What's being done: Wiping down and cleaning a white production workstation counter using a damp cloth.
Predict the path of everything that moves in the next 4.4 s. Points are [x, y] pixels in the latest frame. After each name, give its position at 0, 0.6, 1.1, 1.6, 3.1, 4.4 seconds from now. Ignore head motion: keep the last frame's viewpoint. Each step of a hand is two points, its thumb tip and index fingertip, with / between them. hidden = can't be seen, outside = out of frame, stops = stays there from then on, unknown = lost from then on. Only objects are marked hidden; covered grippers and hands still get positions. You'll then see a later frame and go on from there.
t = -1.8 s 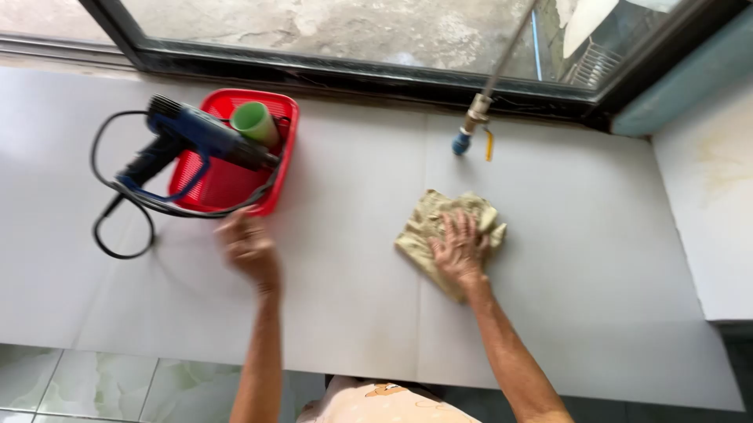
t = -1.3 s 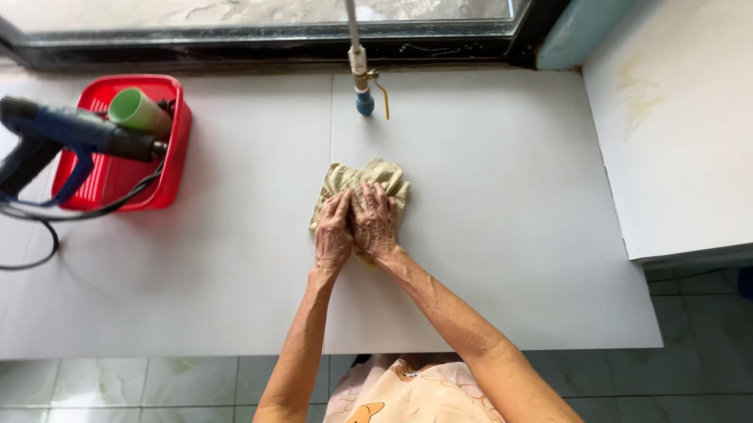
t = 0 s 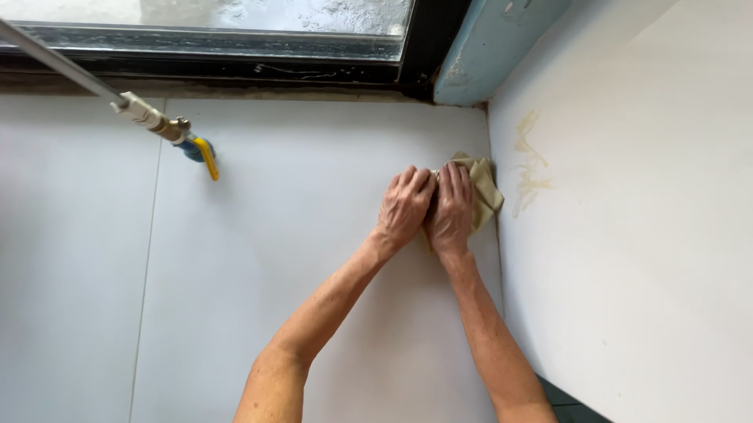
pale yellow cleaning cloth: [464, 197] [460, 137] [454, 178] [470, 120] [472, 362] [480, 403]
left hand: [426, 195]/[431, 177] [445, 144]/[447, 135] [441, 181]/[446, 170] [459, 141]/[462, 129] [461, 386]/[467, 369] [453, 410]/[450, 376]
right hand: [435, 187]/[448, 164] [443, 142]/[464, 123] [457, 183]/[463, 166] [466, 129]/[477, 112] [464, 366]/[472, 354] [557, 365]/[512, 353]

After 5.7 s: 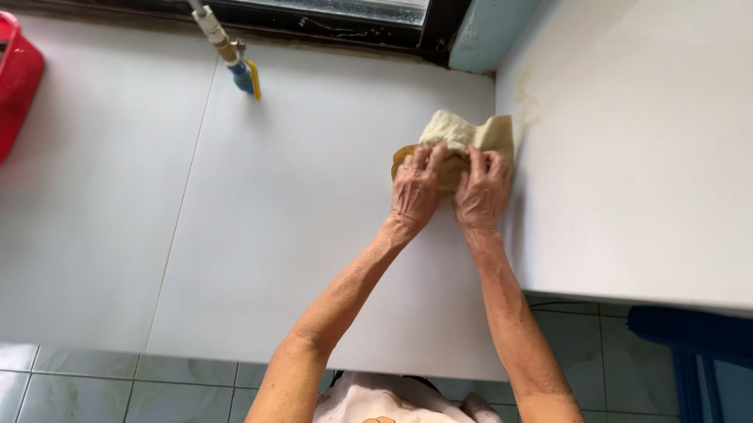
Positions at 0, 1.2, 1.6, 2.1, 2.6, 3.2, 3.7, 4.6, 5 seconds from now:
pale yellow cleaning cloth: [455, 155] [462, 85] [462, 84] [441, 148] [454, 272] outside [415, 379] [350, 230] [344, 263]
left hand: [437, 169]/[439, 141] [461, 93]/[469, 71] [458, 97]/[460, 86] [444, 162]/[447, 153] [456, 295]/[461, 283] outside/[437, 395] [373, 364]/[374, 353] [331, 246]/[327, 224] [331, 274]/[317, 246]
right hand: [464, 172]/[473, 147] [478, 98]/[487, 86] [470, 105]/[482, 90] [452, 169]/[464, 153] [468, 290]/[479, 276] [460, 397]/[440, 399] [439, 367]/[430, 361] [370, 212]/[384, 198] [358, 269]/[347, 245]

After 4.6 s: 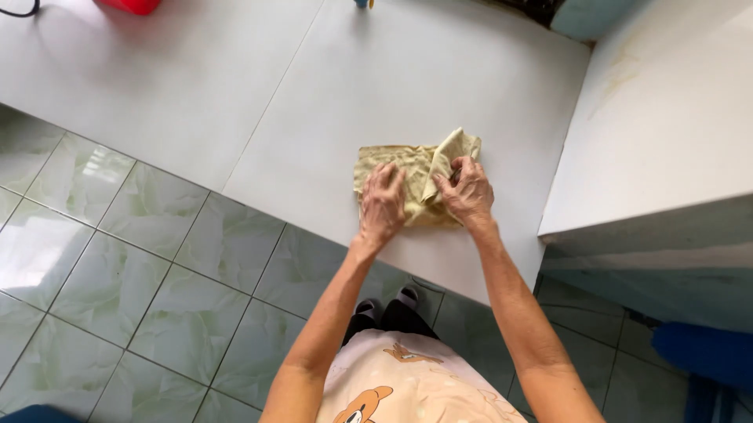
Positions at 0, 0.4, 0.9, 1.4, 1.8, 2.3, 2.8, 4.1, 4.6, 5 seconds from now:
pale yellow cleaning cloth: [418, 181] [408, 203] [443, 44] [455, 23] [522, 39] [459, 18] [538, 41] [514, 81] [526, 51] [521, 79]
left hand: [398, 189]/[400, 169] [393, 210]/[389, 180] [433, 49]/[438, 24] [455, 43]/[454, 18] [520, 46]/[523, 32] [447, 38]/[451, 14] [534, 57]/[542, 46] [508, 105]/[516, 87] [521, 56]/[526, 49] [516, 96]/[525, 82]
right hand: [441, 169]/[456, 162] [418, 212]/[415, 188] [460, 39]/[454, 27] [457, 41]/[463, 20] [528, 51]/[529, 42] [453, 35]/[454, 21] [537, 57]/[542, 44] [514, 102]/[519, 91] [531, 52]/[532, 47] [523, 101]/[529, 88]

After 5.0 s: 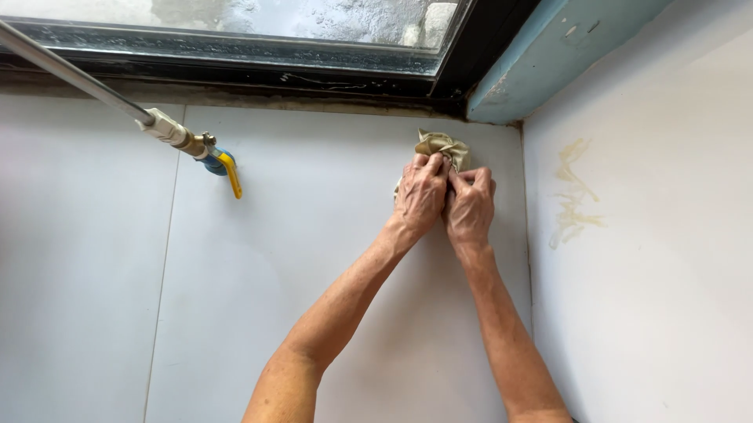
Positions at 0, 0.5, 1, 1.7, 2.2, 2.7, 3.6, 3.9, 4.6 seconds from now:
pale yellow cleaning cloth: [439, 160] [443, 124] [439, 184] [444, 126] [414, 202] [407, 122] [357, 173] [337, 108] [463, 133]
left hand: [440, 181]/[444, 162] [442, 132]/[447, 124] [437, 207]/[440, 192] [437, 138]/[439, 131] [407, 230]/[413, 210] [401, 116]/[403, 106] [346, 195]/[343, 170] [340, 128]/[335, 104] [453, 144]/[457, 132]
right hand: [451, 187]/[452, 169] [455, 126]/[456, 126] [450, 201]/[449, 192] [453, 141]/[453, 132] [418, 217]/[419, 214] [411, 108]/[413, 105] [356, 183]/[355, 177] [341, 108]/[343, 106] [459, 159]/[465, 139]

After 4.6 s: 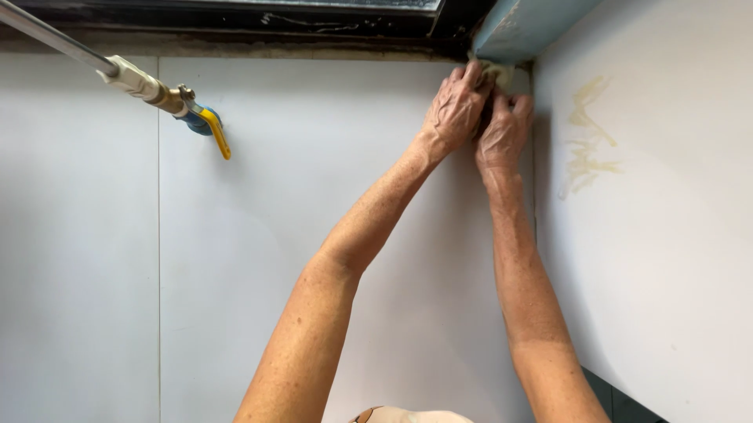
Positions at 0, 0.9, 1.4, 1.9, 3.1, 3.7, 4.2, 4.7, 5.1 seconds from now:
pale yellow cleaning cloth: [493, 87] [458, 163] [456, 223] [467, 373] outside [472, 311] [506, 174] [499, 110] [498, 225]
left hand: [482, 99]/[487, 85] [448, 174]/[455, 155] [445, 245]/[451, 231] [451, 393]/[463, 382] outside/[469, 397] [504, 345]/[491, 312] [502, 170]/[502, 137] [506, 135]/[514, 110] [503, 247]/[515, 232]
right hand: [487, 116]/[494, 94] [465, 163]/[468, 164] [448, 244]/[460, 228] [457, 389]/[466, 378] outside/[499, 407] [506, 342]/[512, 323] [500, 304]/[518, 278] [477, 323]/[471, 311] [508, 346]/[499, 342]

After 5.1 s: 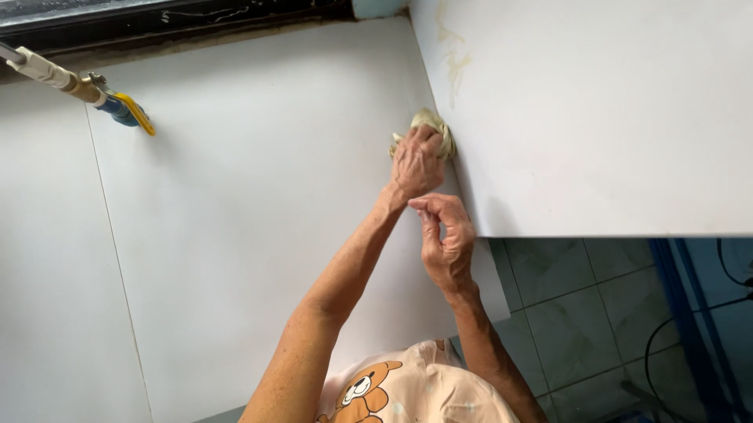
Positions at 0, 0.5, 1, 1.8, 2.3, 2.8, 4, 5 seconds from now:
pale yellow cleaning cloth: [426, 139] [446, 211] [441, 227] [362, 305] [473, 323] [372, 162] [431, 347] [331, 199]
left hand: [435, 158]/[441, 141] [448, 232]/[453, 204] [456, 245]/[465, 219] [403, 321]/[368, 297] [461, 335]/[477, 314] [377, 193]/[376, 155] [413, 362]/[402, 356] [318, 215]/[300, 183]
right hand: [427, 209]/[417, 205] [444, 262]/[431, 263] [497, 294]/[486, 292] [436, 330]/[423, 312] [474, 289]/[465, 272] [390, 199]/[381, 168] [421, 331]/[419, 326] [327, 221]/[316, 190]

